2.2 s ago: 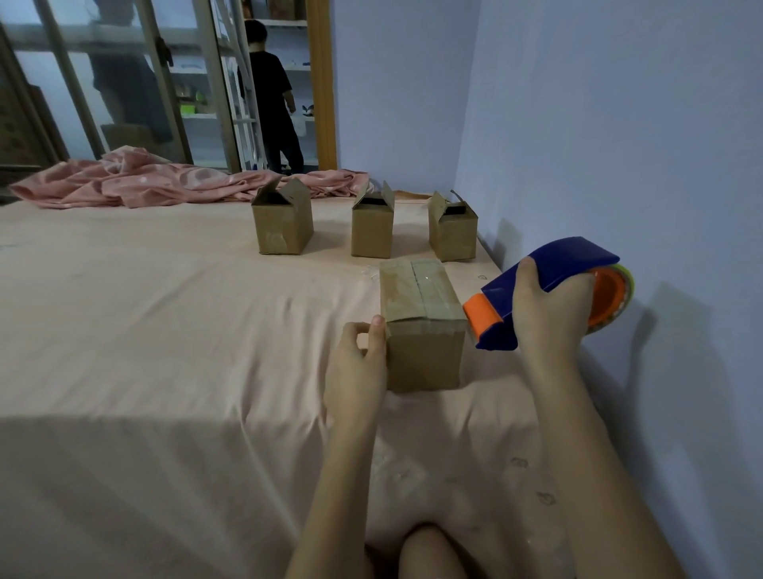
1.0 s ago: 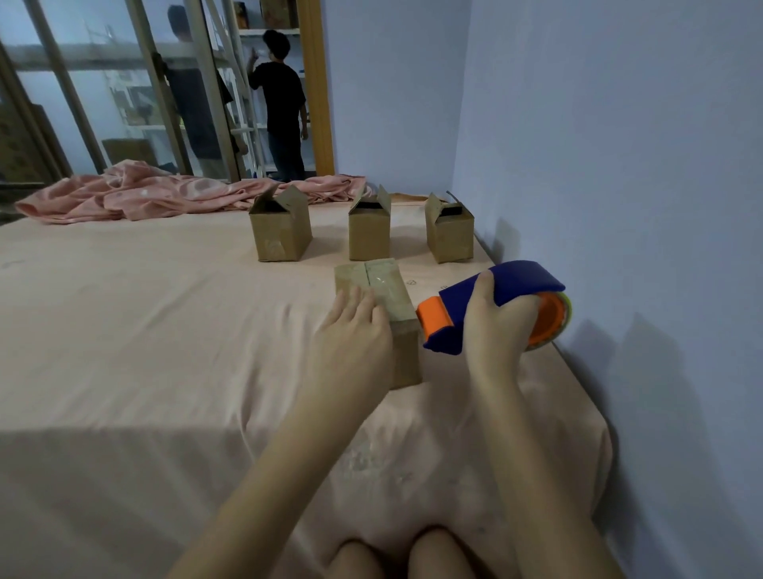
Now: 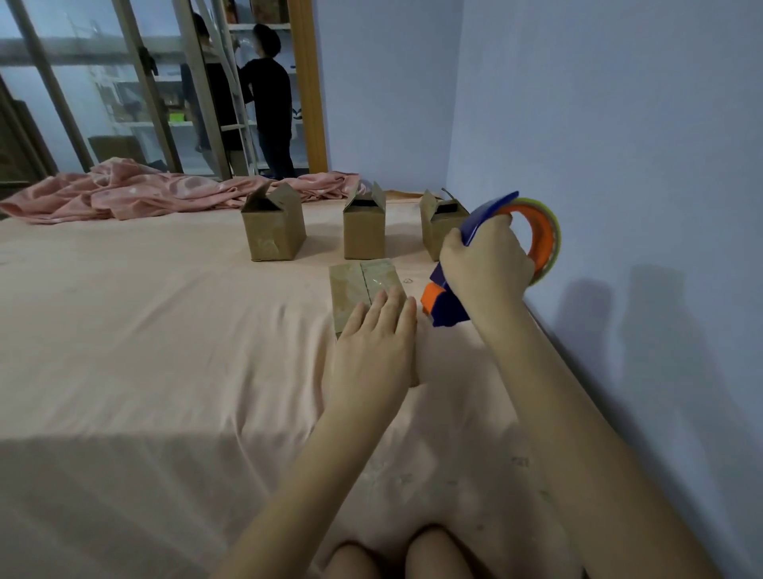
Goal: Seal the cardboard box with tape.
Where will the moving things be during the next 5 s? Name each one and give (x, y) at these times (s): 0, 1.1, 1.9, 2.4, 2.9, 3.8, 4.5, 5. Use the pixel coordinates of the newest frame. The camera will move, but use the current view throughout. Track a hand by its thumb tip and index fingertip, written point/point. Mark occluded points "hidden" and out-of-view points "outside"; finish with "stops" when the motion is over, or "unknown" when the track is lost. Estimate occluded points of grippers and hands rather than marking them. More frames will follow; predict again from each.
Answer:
small cardboard box: (372, 320) (373, 322) hidden hidden (404, 331) (390, 334) stops
blue and orange tape dispenser: (492, 257) (459, 302) (489, 320) stops
left hand: (403, 343)/(402, 299) (411, 325)/(417, 297) unknown
right hand: (460, 228)/(482, 223) (479, 335)/(459, 316) unknown

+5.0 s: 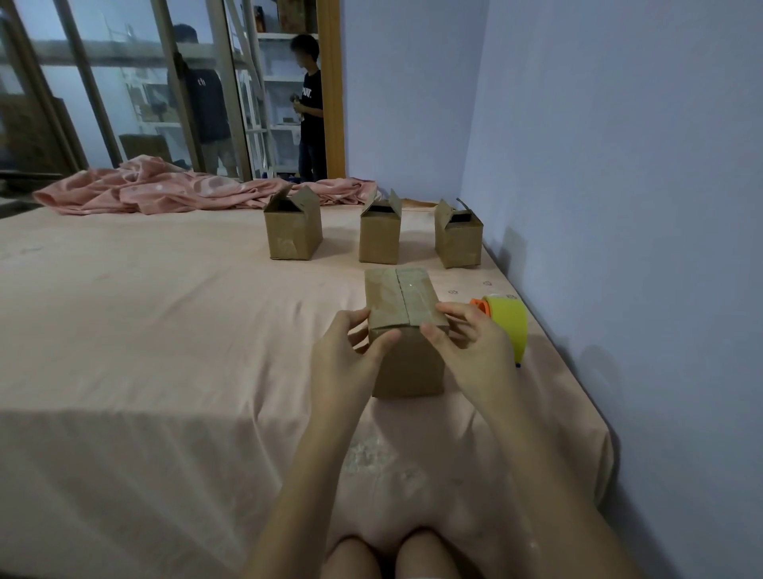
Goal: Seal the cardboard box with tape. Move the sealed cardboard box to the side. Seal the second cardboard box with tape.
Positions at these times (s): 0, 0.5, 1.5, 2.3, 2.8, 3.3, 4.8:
small cardboard box: (404, 331) (404, 331) (404, 327) (208, 317) (149, 256) (191, 222) (205, 225)
left hand: (395, 328)/(374, 311) (398, 329)/(373, 310) (454, 363)/(389, 319) (249, 327)/(176, 313) (177, 265)/(119, 253) (211, 231)/(172, 217) (251, 203)/(220, 195)
right hand: (420, 324)/(434, 302) (410, 336)/(436, 299) (446, 376)/(433, 357) (307, 307)/(298, 306) (275, 263)/(273, 260) (266, 214)/(312, 202) (281, 220)/(320, 198)

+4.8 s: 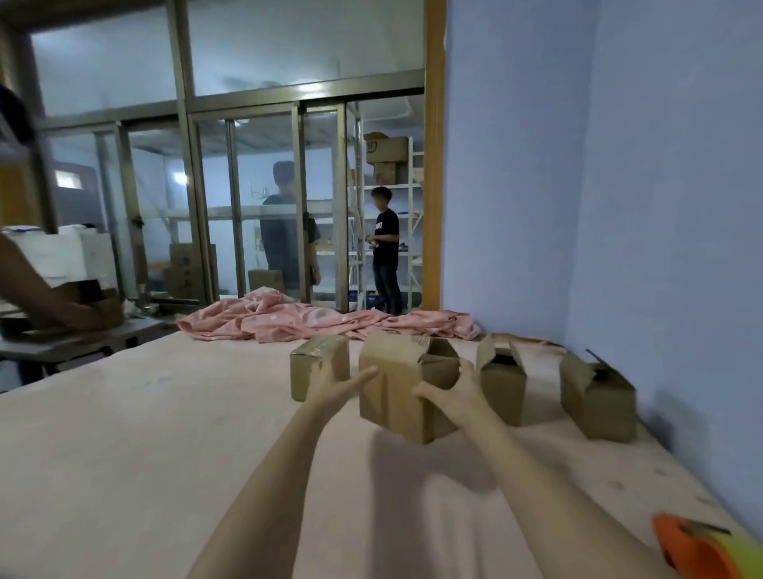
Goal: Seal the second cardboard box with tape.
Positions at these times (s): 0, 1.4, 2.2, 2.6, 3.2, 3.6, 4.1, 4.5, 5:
small cardboard box: (409, 387) outside outside outside outside outside stops
blue and orange tape dispenser: (708, 549) (708, 549) (708, 549) (705, 561) (752, 422) (688, 407) (665, 409) (655, 404) (655, 413)
left hand: (383, 367)/(345, 349) outside/(519, 483) (557, 530)/(563, 513) (560, 530)/(573, 519) (560, 521)/(541, 516) (583, 455)/(577, 457) (626, 467)/(671, 488) (600, 460)/(633, 469) (577, 455)/(613, 482)
right hand: (411, 386)/(447, 358) (648, 507)/(646, 510) outside outside outside outside outside (736, 408)/(747, 395) (753, 417)/outside

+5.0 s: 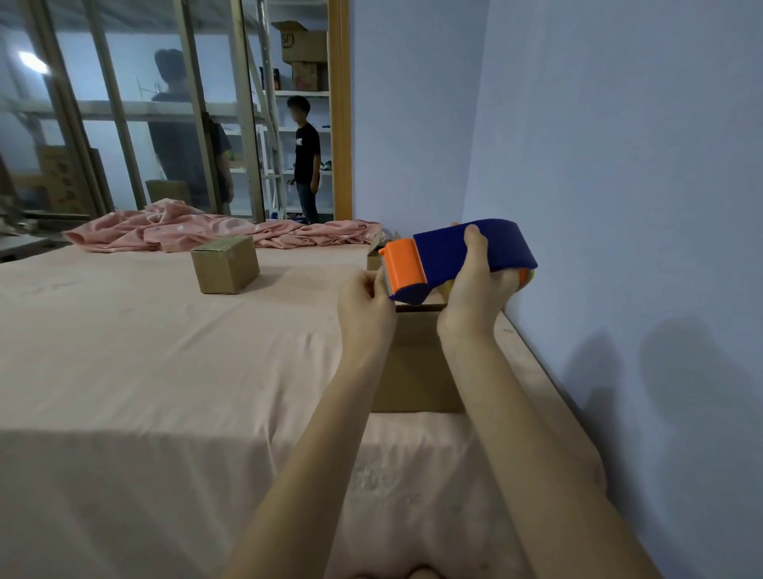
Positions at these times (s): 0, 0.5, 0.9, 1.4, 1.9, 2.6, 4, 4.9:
blue and orange tape dispenser: (459, 259) (454, 259) (461, 267) (476, 248) (469, 247) (457, 275) (458, 284) (464, 290)
left hand: (383, 270)/(397, 280) (351, 269)/(354, 282) (346, 275)/(353, 291) (365, 279)/(361, 287) (371, 307)/(365, 297) (356, 303)/(363, 305) (356, 322)/(356, 362) (422, 347)/(390, 306)
right hand: (468, 229)/(492, 237) (461, 224)/(484, 235) (471, 233)/(494, 242) (455, 219)/(479, 217) (449, 225)/(480, 214) (440, 254)/(459, 249) (437, 265)/(458, 261) (442, 263)/(465, 259)

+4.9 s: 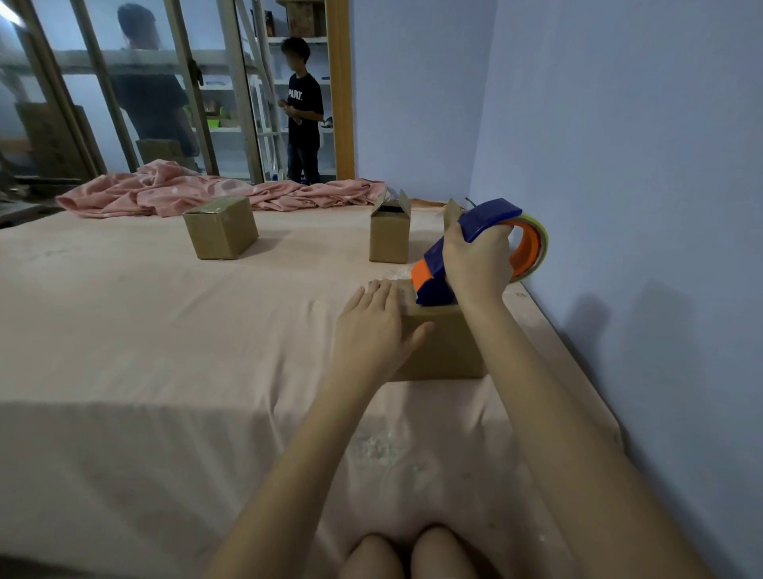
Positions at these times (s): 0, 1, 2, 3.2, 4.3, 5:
small cardboard box: (429, 332) (397, 334) (400, 332) (400, 332) (362, 333) (367, 332)
blue and orange tape dispenser: (479, 251) (450, 258) (476, 250) (467, 248) (440, 260) (452, 263)
left hand: (430, 314)/(395, 270) (409, 345)/(378, 271) (417, 335)/(382, 273) (446, 338)/(399, 271) (419, 336)/(365, 272) (419, 336)/(365, 273)
right hand: (453, 221)/(479, 217) (429, 229)/(449, 228) (466, 218)/(485, 216) (436, 218)/(462, 209) (428, 231)/(440, 233) (451, 229)/(470, 229)

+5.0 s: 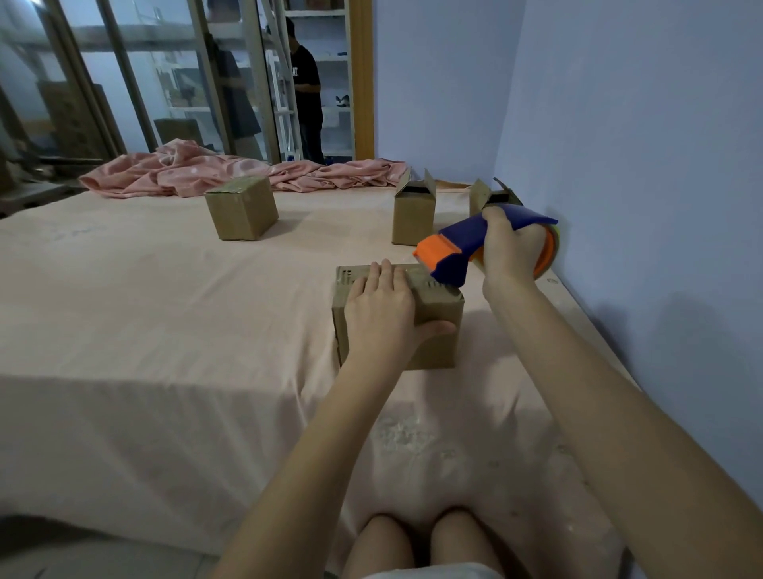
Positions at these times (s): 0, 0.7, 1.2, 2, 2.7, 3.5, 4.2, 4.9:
small cardboard box: (398, 316) (399, 315) (380, 316) stops
blue and orange tape dispenser: (488, 245) (527, 250) (511, 266) (518, 248) (558, 221) (512, 252) (561, 257) (516, 298)
left hand: (452, 321)/(394, 255) (458, 317)/(418, 254) (474, 312)/(438, 244) (456, 303)/(431, 248) (458, 299)/(433, 247) (449, 295)/(442, 272) stops
right hand: (488, 209)/(509, 209) (519, 216)/(540, 219) (508, 233)/(528, 237) (516, 219)/(525, 218) (541, 184)/(556, 192) (485, 228)/(503, 227) (521, 225)/(542, 235) (522, 331)/(515, 308)

